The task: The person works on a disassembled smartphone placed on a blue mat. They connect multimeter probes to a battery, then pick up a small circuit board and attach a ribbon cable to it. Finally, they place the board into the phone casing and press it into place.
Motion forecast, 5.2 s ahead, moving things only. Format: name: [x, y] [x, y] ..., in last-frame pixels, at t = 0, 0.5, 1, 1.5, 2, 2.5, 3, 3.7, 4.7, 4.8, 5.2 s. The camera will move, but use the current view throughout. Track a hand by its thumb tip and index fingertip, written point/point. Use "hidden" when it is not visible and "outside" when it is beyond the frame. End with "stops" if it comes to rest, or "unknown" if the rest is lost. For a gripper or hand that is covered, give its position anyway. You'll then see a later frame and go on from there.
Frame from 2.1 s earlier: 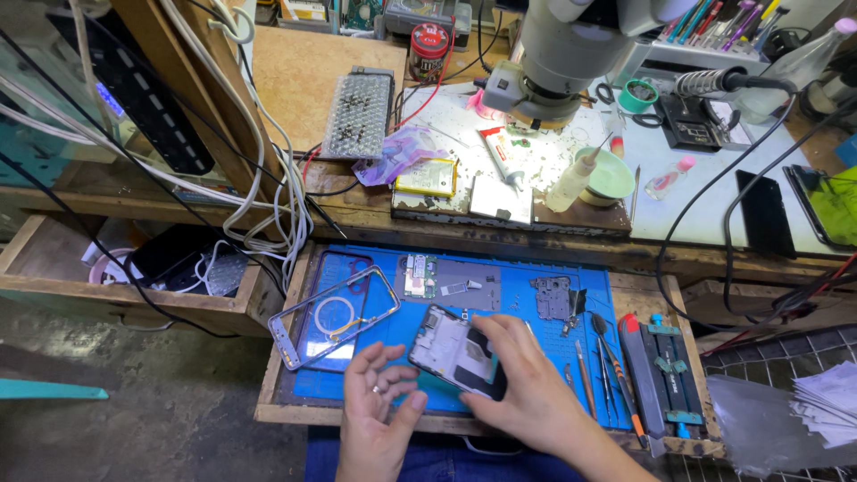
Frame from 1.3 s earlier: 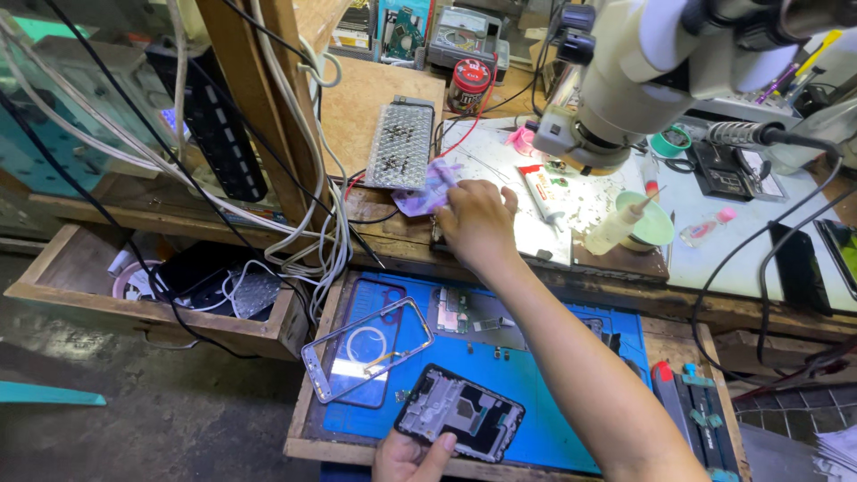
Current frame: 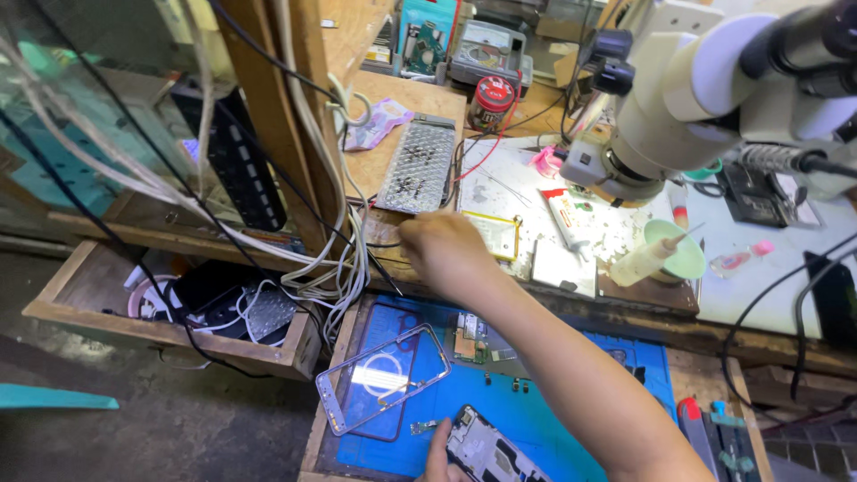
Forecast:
phone chassis: [495, 455] [500, 462] outside outside outside outside outside outside outside outside [518, 481]
black multimeter probe: [384, 274] [400, 249] [456, 261] [455, 264] [426, 224] [443, 257] [467, 260] [498, 347] [492, 385] [492, 383] [515, 361]
red multimeter probe: hidden hidden [395, 248] [388, 240] [420, 251] [445, 271] [482, 314] [447, 283] [461, 331] [461, 328] [463, 323]
left hand: [492, 439]/[483, 405] [484, 457]/[482, 426] [414, 293]/[411, 273] [401, 274]/[396, 257] [415, 282]/[421, 259] [435, 301]/[448, 277] [465, 335]/[481, 316] [456, 285]/[462, 270] [470, 322]/[476, 309] [469, 321]/[475, 308] [473, 318]/[479, 300]
right hand: [404, 247]/[414, 247] [405, 263]/[400, 240] [475, 279]/[462, 262] [479, 283]/[471, 271] [443, 258]/[432, 213] [460, 255]/[443, 216] [496, 261]/[483, 228] [525, 366]/[500, 345] [497, 449]/[501, 436] [496, 442]/[501, 433] [511, 414]/[515, 413]

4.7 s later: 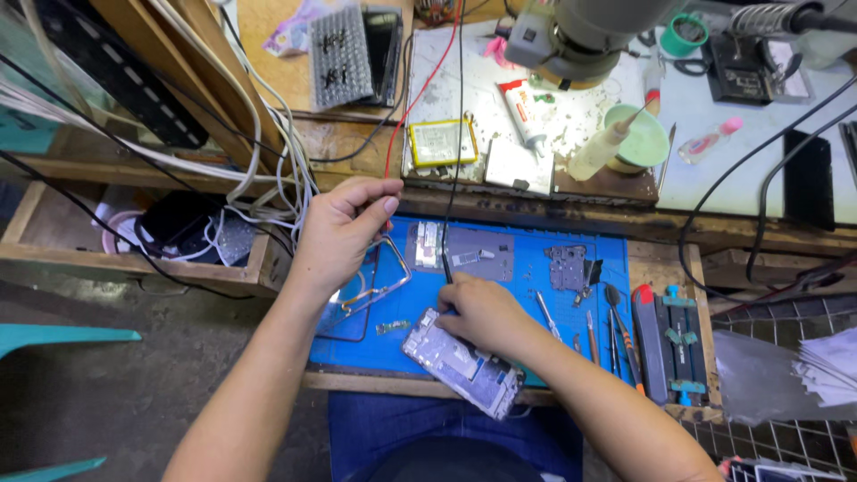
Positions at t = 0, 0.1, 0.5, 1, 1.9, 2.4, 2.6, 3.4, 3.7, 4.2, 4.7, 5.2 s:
phone chassis: [462, 364] [463, 363] [451, 347] [450, 199] [441, 185] stops
black multimeter probe: [447, 272] [447, 270] [466, 246] [494, 91] [511, 96] [513, 91] [512, 90] [510, 94] stops
red multimeter probe: [386, 214] [386, 212] [388, 206] [427, 113] [431, 101] [428, 103] stops
left hand: [393, 204]/[401, 191] [393, 203]/[400, 190] [397, 199]/[404, 181] [441, 108]/[443, 94] [439, 108]/[440, 87] [438, 108]/[436, 86] [440, 110]/[436, 89] [447, 118]/[442, 101] stops
right hand: [442, 325]/[448, 314] [441, 319]/[448, 311] [450, 292]/[456, 291] [463, 130]/[472, 136] [482, 120]/[480, 98] [476, 119]/[473, 107] stops

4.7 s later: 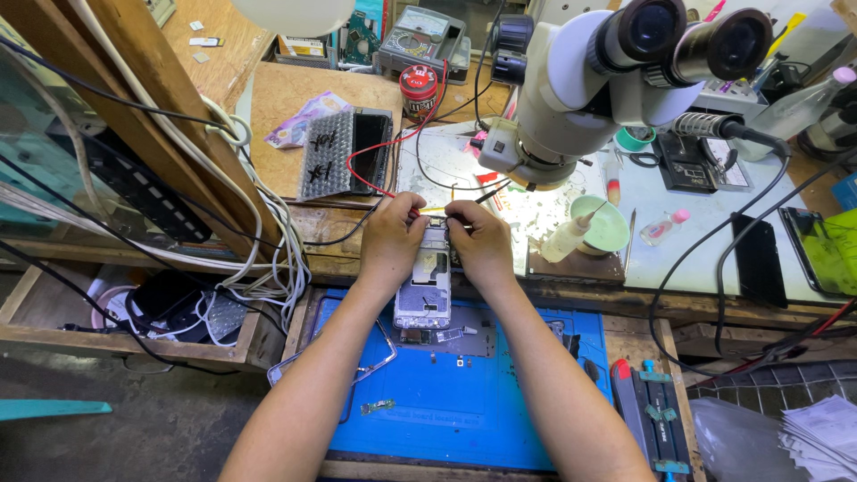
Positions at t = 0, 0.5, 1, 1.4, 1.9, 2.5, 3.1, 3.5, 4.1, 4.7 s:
phone chassis: [424, 273] [424, 273] [424, 273] [424, 273] [424, 273] [424, 273] [408, 298] [417, 310] [439, 364] [491, 388]
black multimeter probe: [479, 199] [481, 201] [481, 199] [480, 200] [484, 200] [471, 238] [451, 228] [361, 278] [402, 178] [370, 207]
red multimeter probe: [410, 210] [410, 211] [410, 209] [410, 211] [407, 210] [403, 211] [389, 238] [356, 283] [412, 183] [330, 181]
left hand: [425, 218]/[420, 204] [426, 217]/[421, 205] [427, 219]/[420, 205] [427, 218]/[420, 205] [424, 218]/[416, 205] [419, 221]/[413, 205] [417, 255]/[415, 248] [368, 255]/[377, 262] [416, 181]/[409, 201] [363, 214]/[350, 191]
right hand: [450, 220]/[449, 210] [452, 220]/[450, 210] [452, 220]/[450, 211] [451, 220]/[450, 211] [456, 220]/[452, 214] [469, 277]/[458, 265] [436, 249]/[439, 235] [425, 288]/[412, 264] [462, 329]/[446, 294] [489, 342]/[475, 331]

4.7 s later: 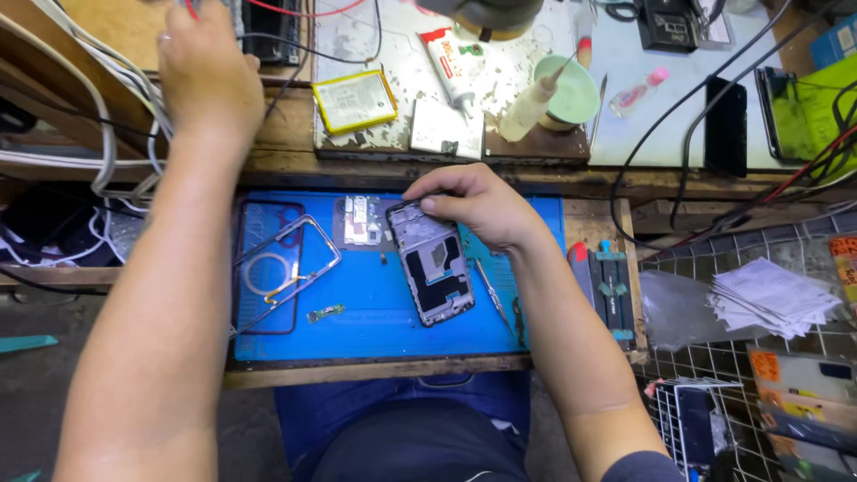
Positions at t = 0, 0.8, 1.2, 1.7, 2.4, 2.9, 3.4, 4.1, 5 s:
phone chassis: [431, 260] [416, 324] [409, 323] [424, 324] [423, 314] [438, 310] [430, 328] [409, 335] [410, 335]
black multimeter probe: [248, 48] [224, 109] stops
red multimeter probe: [193, 11] [210, 116] stops
small green circuit board: [325, 312] [325, 312] [325, 312] [321, 323] [479, 358] [515, 320] [507, 320] [488, 331] [495, 331]
left hand: [248, 57]/[218, 21] [300, 227]/[282, 185] [288, 319]/[278, 295] [316, 337]/[308, 329] [474, 374]/[467, 359] [469, 342]/[478, 288] [461, 366]/[471, 297] [444, 367]/[450, 309] [446, 368]/[453, 307]
right hand: [425, 210]/[409, 200] [375, 304]/[350, 301] [424, 307]/[415, 293] [464, 350]/[467, 328] [486, 359]/[481, 344] [526, 331]/[525, 316] [522, 322]/[524, 306] [499, 328]/[498, 311] [511, 333]/[508, 322]

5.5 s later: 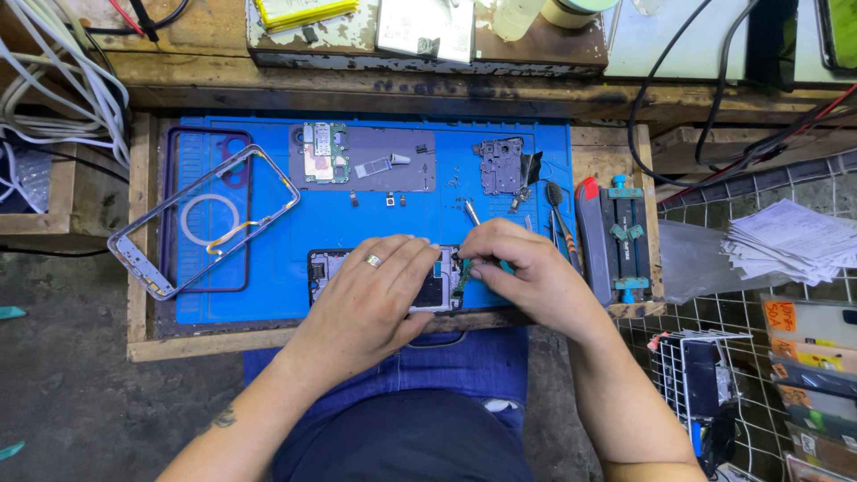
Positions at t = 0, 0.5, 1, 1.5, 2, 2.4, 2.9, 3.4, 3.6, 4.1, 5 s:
phone chassis: [386, 278] [386, 275] [368, 271] stops
small green circuit board: [462, 274] [459, 276] [455, 257] [440, 242] [406, 239] [376, 229] [385, 209] [390, 220] [394, 232] [402, 235] [401, 235]
tiny black connector piece: [420, 149] [420, 149] [420, 149] [420, 149] [420, 149] [415, 131] [436, 186] [441, 209] [434, 211] [417, 217] [419, 224]
left hand: [425, 317]/[434, 250] [432, 311]/[434, 240] [428, 298]/[409, 229] [423, 281]/[413, 234] [390, 236]/[394, 221] [357, 235]/[362, 225] [367, 222]/[369, 215] [370, 228]/[375, 212] [368, 230]/[381, 212] [384, 224]/[385, 217] [392, 233]/[401, 205]
right hand: [474, 272]/[464, 256] [470, 264]/[469, 242] [461, 266]/[458, 254] [459, 250]/[450, 237] [466, 174]/[461, 161] [414, 138]/[412, 128] [433, 185]/[429, 180] [440, 215]/[434, 208] [434, 218]/[428, 217] [414, 222]/[411, 225] [426, 224]/[420, 222]

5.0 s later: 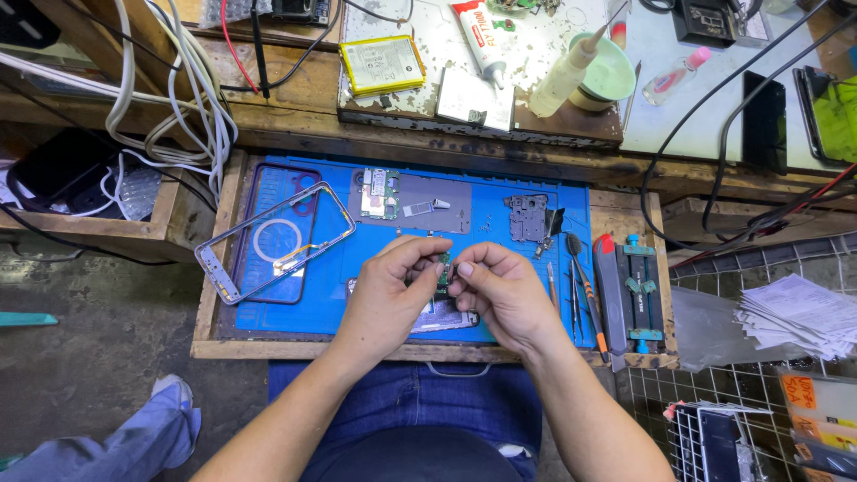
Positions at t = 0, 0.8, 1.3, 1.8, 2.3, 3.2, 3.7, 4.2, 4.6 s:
small green circuit board: [445, 272] [451, 274] [459, 280] stops
left hand: [439, 268]/[448, 246] [443, 276]/[447, 256] [445, 286]/[454, 267] [451, 294]/[462, 276] [450, 290]/[460, 274] [450, 296]/[453, 267] stops
right hand: [466, 265]/[460, 263] [476, 266]/[469, 266] [481, 270]/[481, 263] [466, 284]/[470, 275] [466, 287]/[470, 277] stops

